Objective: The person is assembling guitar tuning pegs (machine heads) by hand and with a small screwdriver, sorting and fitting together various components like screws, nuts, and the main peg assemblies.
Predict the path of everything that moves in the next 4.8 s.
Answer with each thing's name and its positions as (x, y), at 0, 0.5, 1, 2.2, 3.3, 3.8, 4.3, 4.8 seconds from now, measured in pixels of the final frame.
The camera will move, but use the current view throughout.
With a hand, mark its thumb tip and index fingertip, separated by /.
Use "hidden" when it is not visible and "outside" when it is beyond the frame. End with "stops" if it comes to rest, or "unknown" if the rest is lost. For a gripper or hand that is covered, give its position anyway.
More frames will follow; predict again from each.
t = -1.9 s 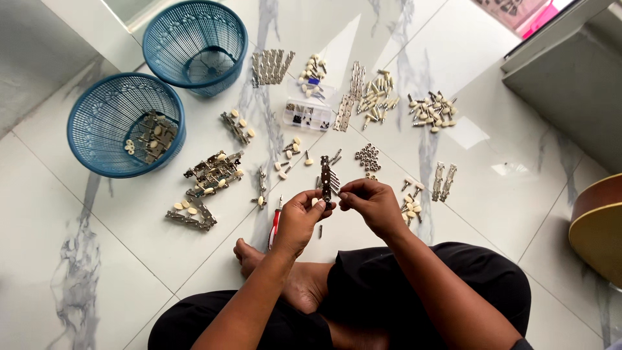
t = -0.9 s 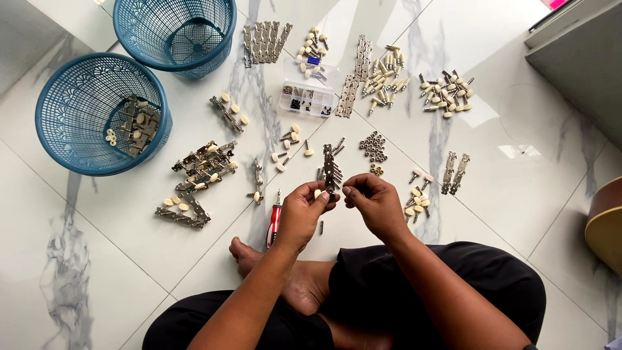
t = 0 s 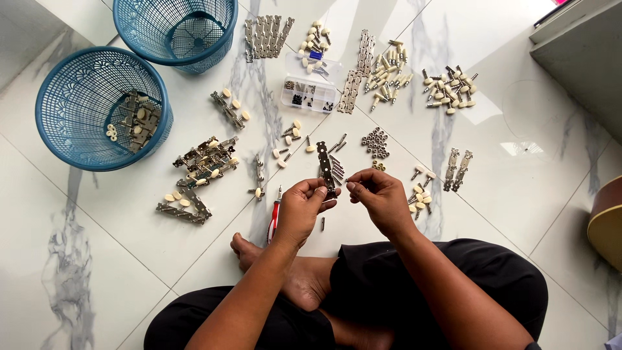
metal tuner plate with one cream peg: (326, 171) (327, 172) (321, 173) (331, 195) (355, 237) (343, 203) (343, 219) (340, 213)
left hand: (323, 188)/(327, 181) (322, 187)/(325, 184) (326, 186)/(327, 185) (331, 210)/(332, 209) (354, 250)/(357, 248) (345, 221)/(346, 222) (342, 229)/(342, 225) (341, 224)/(342, 221)
right hand: (347, 185)/(349, 182) (341, 189)/(340, 186) (338, 193)/(339, 190) (342, 217)/(342, 216) (365, 266)/(360, 262) (358, 229)/(353, 227) (354, 237)/(353, 234) (351, 230)/(349, 227)

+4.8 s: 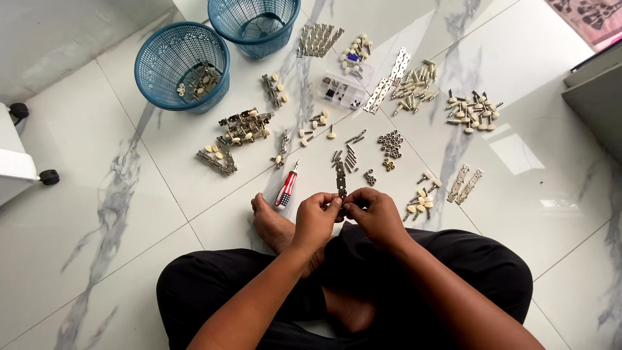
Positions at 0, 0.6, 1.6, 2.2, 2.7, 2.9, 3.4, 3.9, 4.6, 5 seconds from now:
metal tuner plate with one cream peg: (341, 190) (338, 190) (338, 194) (339, 197) (345, 195) (343, 194) (342, 201) (343, 195) (307, 179) (281, 165)
left hand: (340, 199)/(342, 198) (335, 200)/(336, 197) (336, 204)/(338, 205) (339, 208)/(339, 208) (341, 205)/(345, 205) (338, 204)/(342, 203) (337, 211)/(339, 207) (340, 208)/(340, 204) (304, 183)/(315, 182) (277, 172)/(289, 169)
right hand: (348, 206)/(347, 204) (342, 208)/(341, 207) (338, 211)/(340, 210) (343, 216)/(344, 215) (346, 214)/(350, 215) (345, 211)/(349, 215) (341, 221)/(348, 223) (342, 218)/(349, 216) (377, 187)/(377, 187) (330, 218)/(327, 216)

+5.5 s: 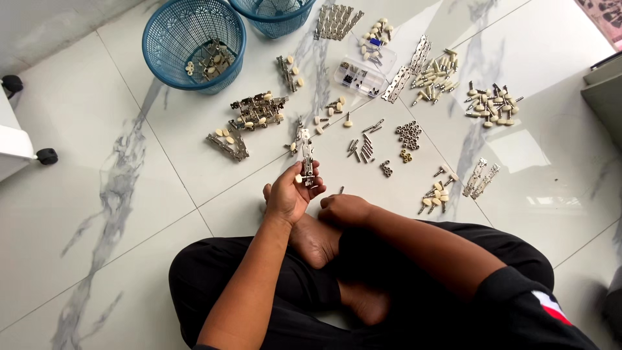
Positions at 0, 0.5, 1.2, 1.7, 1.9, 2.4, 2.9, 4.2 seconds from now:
metal tuner plate with one cream peg: (307, 158) (308, 160) (338, 169) (351, 170) (340, 164) (345, 163) (342, 161) (349, 169)
left hand: (299, 163)/(316, 164) (296, 164)/(316, 165) (336, 175)/(345, 173) (347, 173)/(357, 185) (338, 169)/(347, 180) (335, 174)/(349, 173) (342, 178)/(352, 172) (343, 171)/(353, 185)
right hand: (326, 216)/(331, 221) (324, 215)/(328, 219) (363, 203)/(359, 199) (369, 180)/(365, 176) (380, 173)/(377, 165) (377, 174)/(373, 170) (377, 178)/(370, 176) (344, 193)/(349, 190)

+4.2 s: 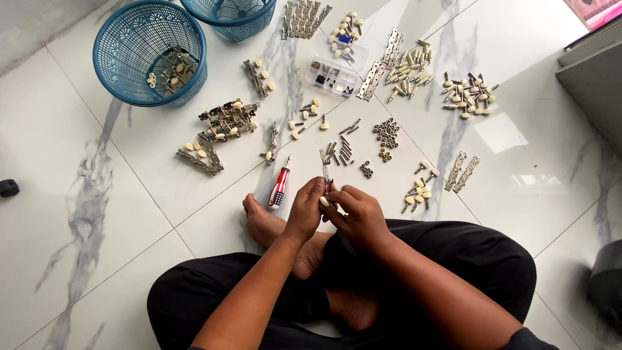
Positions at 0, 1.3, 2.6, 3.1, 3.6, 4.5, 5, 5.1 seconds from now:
left hand: (322, 180)/(333, 193) (315, 179)/(322, 191) (320, 182)/(329, 180) (317, 184)/(326, 177) (310, 176)/(320, 179) (321, 177)/(327, 184) (318, 186)/(334, 191) (313, 185)/(334, 193)
right hand: (323, 205)/(327, 202) (340, 194)/(337, 206) (331, 193)/(326, 199) (335, 191)/(330, 197) (337, 192)/(331, 198) (334, 194)/(326, 198) (324, 200)/(325, 204) (324, 200)/(326, 206)

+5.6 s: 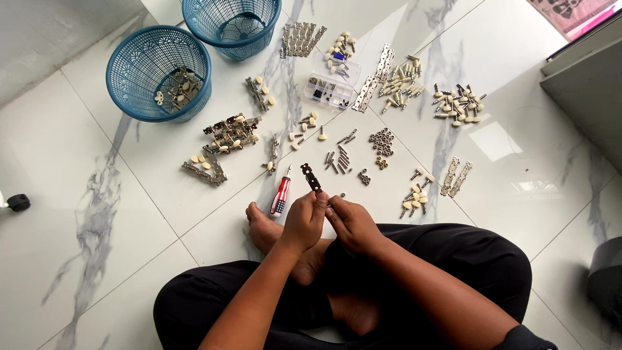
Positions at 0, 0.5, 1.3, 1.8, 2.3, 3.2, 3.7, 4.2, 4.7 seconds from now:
metal tuner plate with one cream peg: (315, 187) (319, 187) (309, 173) (292, 170) (290, 170) (281, 166) (298, 165) (330, 188) (329, 193)
left hand: (322, 192)/(322, 209) (327, 193)/(321, 213) (315, 179)/(327, 182) (297, 176)/(305, 181) (295, 176)/(302, 186) (287, 172)/(297, 177) (297, 176)/(311, 177) (326, 201)/(340, 205) (321, 198)/(341, 208)
right hand: (326, 209)/(330, 216) (330, 216)/(329, 211) (338, 198)/(333, 193) (267, 111)/(275, 111) (264, 101)/(267, 108) (271, 102)/(278, 105) (302, 128)/(302, 135) (388, 189)/(382, 186) (364, 203)/(357, 201)

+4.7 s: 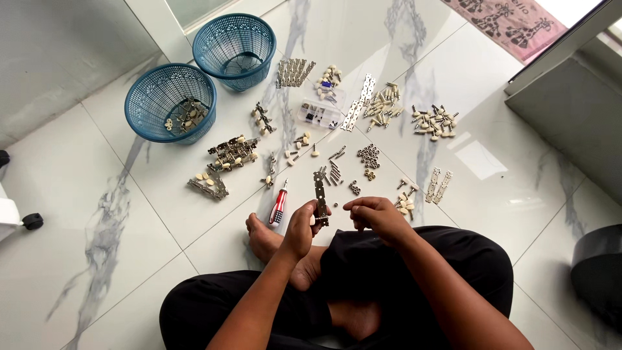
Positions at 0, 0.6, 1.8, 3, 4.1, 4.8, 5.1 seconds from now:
metal tuner plate with one cream peg: (321, 198) (328, 193) (333, 193) (317, 198) (318, 199) (331, 208) (331, 208)
left hand: (314, 203)/(332, 212) (316, 204)/(334, 204) (319, 206)/(329, 200) (324, 208)/(330, 200) stops
right hand: (354, 209)/(348, 208) (332, 220)/(331, 222) (335, 217)/(332, 219) (331, 220)/(326, 221) (334, 212)/(336, 210) (332, 222)/(336, 219) (331, 223)/(336, 221)

